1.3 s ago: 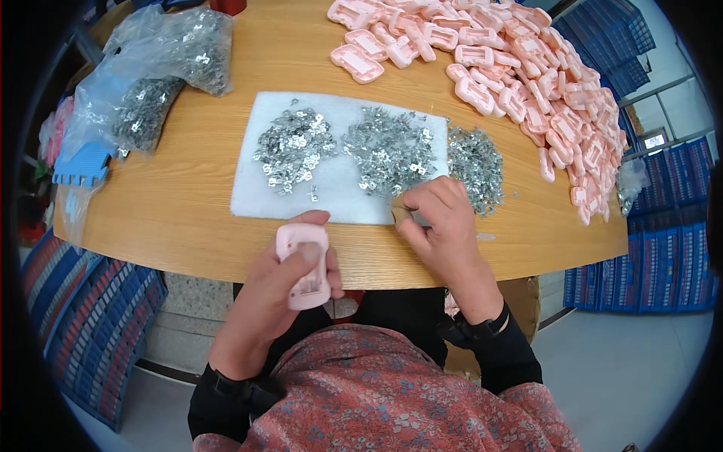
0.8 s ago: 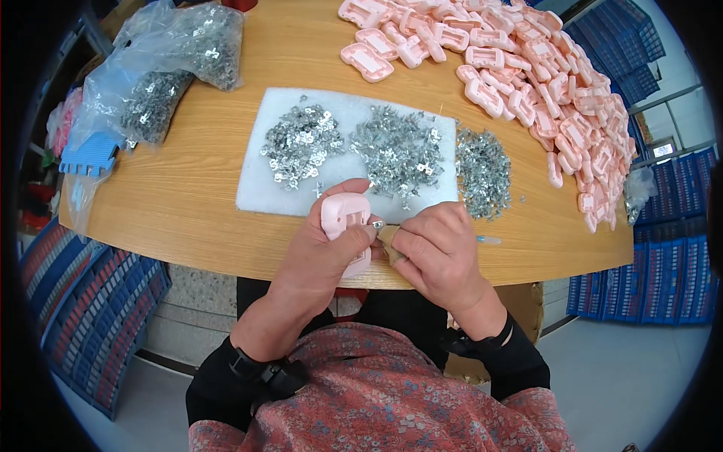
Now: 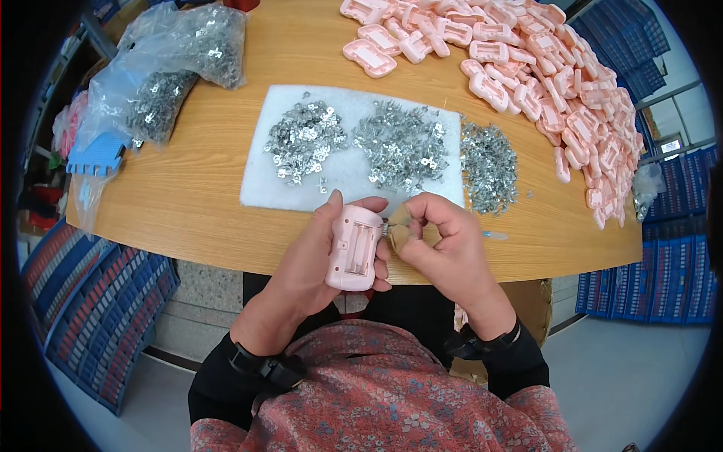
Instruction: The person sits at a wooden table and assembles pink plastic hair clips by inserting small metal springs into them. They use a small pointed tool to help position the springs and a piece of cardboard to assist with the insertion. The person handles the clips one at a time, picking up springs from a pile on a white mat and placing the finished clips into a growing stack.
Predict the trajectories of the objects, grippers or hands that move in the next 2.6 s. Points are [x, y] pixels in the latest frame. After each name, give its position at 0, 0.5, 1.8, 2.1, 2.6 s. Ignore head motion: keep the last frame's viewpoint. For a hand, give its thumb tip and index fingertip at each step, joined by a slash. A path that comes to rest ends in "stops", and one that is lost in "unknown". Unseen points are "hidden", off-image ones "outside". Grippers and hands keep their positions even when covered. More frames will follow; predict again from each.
pink plastic casing: [355, 249] [361, 253] [378, 274] [376, 273] [350, 259]
left hand: [337, 195]/[385, 205] [344, 201]/[391, 213] [376, 277]/[380, 228] [371, 261]/[378, 227] [347, 238]/[367, 223]
right hand: [395, 237]/[396, 222] [384, 246]/[382, 227] [386, 243]/[384, 239] [386, 240]/[384, 236] [397, 236]/[388, 221]

